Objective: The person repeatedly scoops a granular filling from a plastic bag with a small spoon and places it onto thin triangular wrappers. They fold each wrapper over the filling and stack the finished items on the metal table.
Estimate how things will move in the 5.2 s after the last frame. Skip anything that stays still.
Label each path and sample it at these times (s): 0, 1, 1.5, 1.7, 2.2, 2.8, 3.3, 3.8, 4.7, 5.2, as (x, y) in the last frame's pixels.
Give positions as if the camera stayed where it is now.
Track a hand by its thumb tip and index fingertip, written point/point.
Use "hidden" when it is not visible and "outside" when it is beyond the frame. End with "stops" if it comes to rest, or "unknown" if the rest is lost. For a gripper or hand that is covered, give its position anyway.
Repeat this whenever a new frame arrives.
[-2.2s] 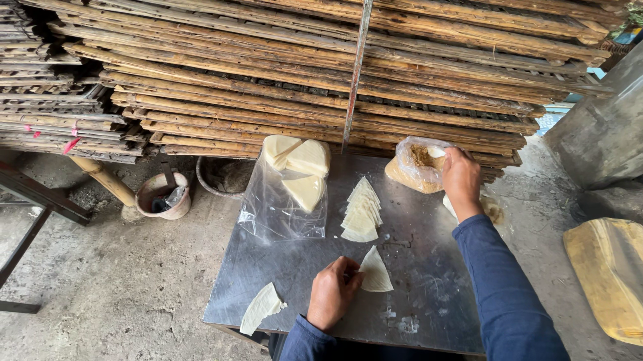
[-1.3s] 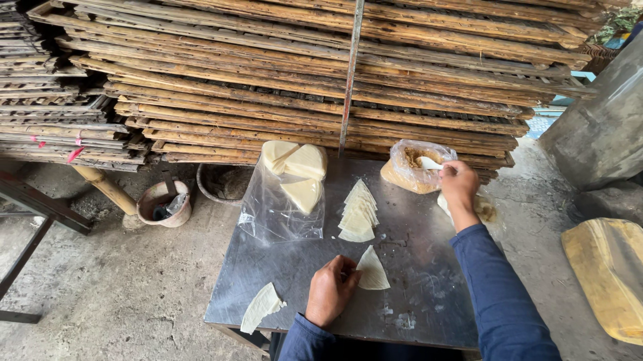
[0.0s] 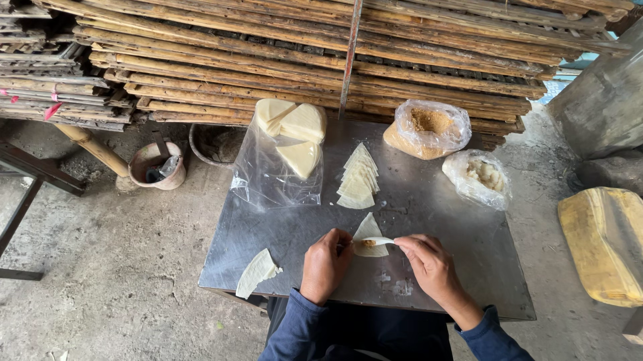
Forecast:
small white plastic spoon: (380, 241) (376, 245) (375, 248) (376, 247) (379, 239) (438, 140) (432, 126) stops
left hand: (351, 245)/(347, 238) (351, 244)/(347, 237) (350, 244)/(347, 237) (350, 243)/(348, 237) (351, 243)/(347, 237) (352, 246)/(349, 240) (354, 248)/(355, 238) (360, 250)/(358, 241) (360, 251)/(362, 243) (363, 252)/(364, 244)
right hand: (404, 247)/(399, 239) (398, 258)/(393, 248) (399, 263)/(394, 253) (401, 263)/(397, 252) (405, 253)/(400, 244) (462, 157)/(454, 145) (394, 233)/(393, 220) (386, 254)/(383, 249) (384, 245)/(379, 236) (378, 250)/(373, 241)

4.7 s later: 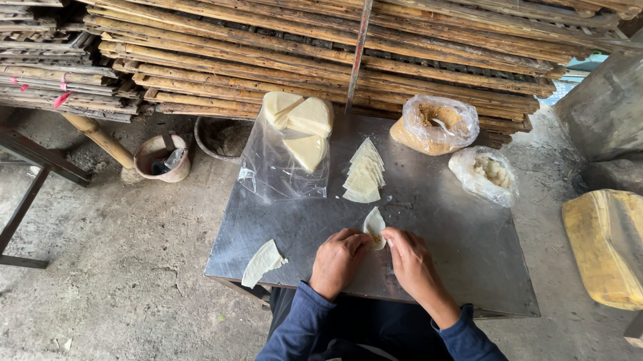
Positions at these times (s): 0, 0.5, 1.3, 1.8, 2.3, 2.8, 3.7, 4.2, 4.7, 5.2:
thin triangular wrapper: (375, 230) (373, 225) (374, 224) (375, 223) (376, 221) (375, 220) stops
left hand: (365, 247)/(368, 239) (369, 248)/(370, 240) (371, 248)/(370, 234) (369, 231)/(370, 226) (370, 227)/(368, 217) (371, 232)/(370, 230) (367, 224)/(365, 218) (365, 221)/(364, 219) (368, 218)/(365, 218) (369, 216)/(364, 215)
right hand: (390, 241)/(385, 232) (383, 247)/(379, 237) (384, 243)/(378, 233) (381, 231)/(380, 228) (382, 230)/(381, 226) (377, 232)/(377, 229) (373, 230)/(375, 226) (374, 229)/(376, 223) (375, 229)/(377, 223) (378, 222)/(378, 214)

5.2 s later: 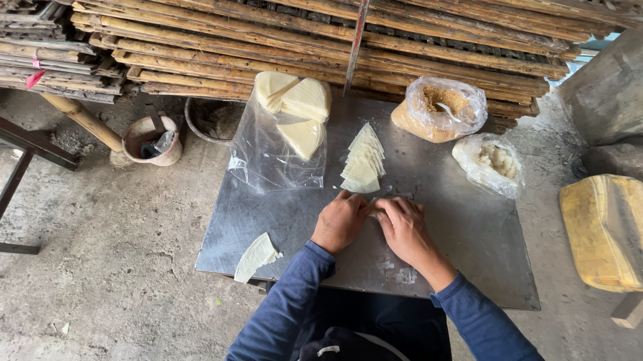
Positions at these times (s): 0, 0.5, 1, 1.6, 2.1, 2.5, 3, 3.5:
thin triangular wrapper: (372, 208) (373, 206) (372, 206) (368, 212) (368, 227) (369, 216) (363, 319) hidden
left hand: (368, 208)/(362, 206) (368, 210)/(364, 206) (370, 212)/(366, 205) (362, 209)/(363, 200) (356, 205)/(354, 198) (349, 200)/(345, 197) (346, 191)/(337, 189) (346, 186)/(342, 183)
right hand: (377, 215)/(377, 206) (378, 215)/(378, 203) (379, 213)/(377, 203) (370, 229)/(374, 203) (362, 259)/(372, 225) (373, 224)/(373, 209) (370, 324)/(367, 314) (354, 313)/(349, 305)

